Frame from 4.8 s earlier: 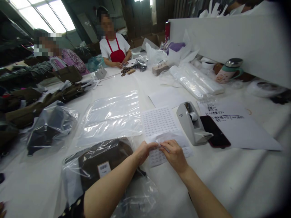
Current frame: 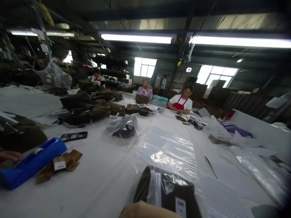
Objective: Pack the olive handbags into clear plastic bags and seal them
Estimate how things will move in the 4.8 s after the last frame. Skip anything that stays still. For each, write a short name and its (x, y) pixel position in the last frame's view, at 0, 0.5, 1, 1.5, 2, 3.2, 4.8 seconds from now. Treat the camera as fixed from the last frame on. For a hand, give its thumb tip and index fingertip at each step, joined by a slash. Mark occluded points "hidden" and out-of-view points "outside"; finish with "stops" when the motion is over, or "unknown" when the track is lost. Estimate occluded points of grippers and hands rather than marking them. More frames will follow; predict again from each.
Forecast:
olive handbag in clear plastic bag: hidden (164, 194) (179, 212) (176, 199) (166, 179) (167, 202) (172, 199)

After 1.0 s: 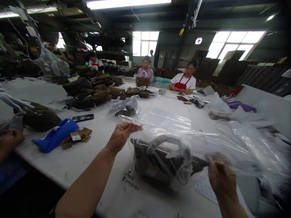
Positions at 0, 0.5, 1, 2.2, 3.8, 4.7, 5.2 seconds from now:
olive handbag in clear plastic bag: (165, 160) (163, 153) (160, 144) (159, 159) (163, 156) (164, 151) (165, 153)
left hand: (136, 125)/(140, 127) (131, 104)/(136, 107) (127, 152)/(132, 159) (152, 159)/(151, 161) (155, 169)/(150, 159) (152, 159)/(154, 152) (144, 212)/(153, 206)
right hand: (219, 161)/(216, 153) (227, 125)/(230, 124) (216, 174)/(214, 174) outside (223, 186)/(226, 193) (199, 201)/(185, 198) (188, 206)/(180, 206)

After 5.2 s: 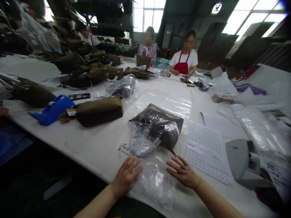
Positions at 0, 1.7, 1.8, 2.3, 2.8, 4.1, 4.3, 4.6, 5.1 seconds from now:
olive handbag in clear plastic bag: (158, 127) (158, 127) (161, 129) (160, 130) (152, 139) (149, 134) (148, 133) (154, 137) (147, 139)
strip of clear tape: hidden hidden hidden hidden hidden (273, 173) (264, 182) (220, 153) (174, 146)
left hand: (135, 172)/(143, 169) (141, 169)/(145, 167) (139, 170)/(144, 169) (133, 154)/(135, 157) (116, 160)/(119, 153) unknown
right hand: (174, 169)/(167, 169) (183, 160)/(177, 155) (190, 168)/(183, 163) (177, 155)/(173, 155) (153, 157)/(160, 167) (280, 174)/(277, 175) (267, 182)/(267, 191) (215, 153)/(219, 160) unknown

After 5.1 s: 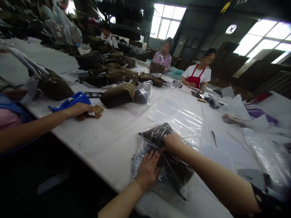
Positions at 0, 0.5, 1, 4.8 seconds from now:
strip of clear tape: (198, 172) (156, 158) (161, 154) hidden

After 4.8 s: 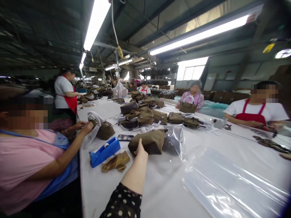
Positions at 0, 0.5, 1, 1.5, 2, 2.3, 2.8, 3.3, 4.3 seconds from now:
olive handbag with wrapped handles: hidden (149, 156) outside hidden hidden hidden hidden outside hidden

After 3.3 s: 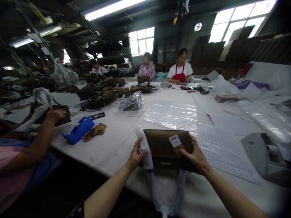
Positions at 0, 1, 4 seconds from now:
olive handbag with wrapped handles: (166, 150) (166, 131) (158, 129)
empty clear plastic bag: (173, 116) (173, 116) (165, 122)
left hand: (146, 151)/(142, 139) (157, 136)/(158, 136) (179, 133)/(179, 127)
right hand: (181, 150)/(189, 136) (170, 144)/(170, 134) (185, 116)/(184, 118)

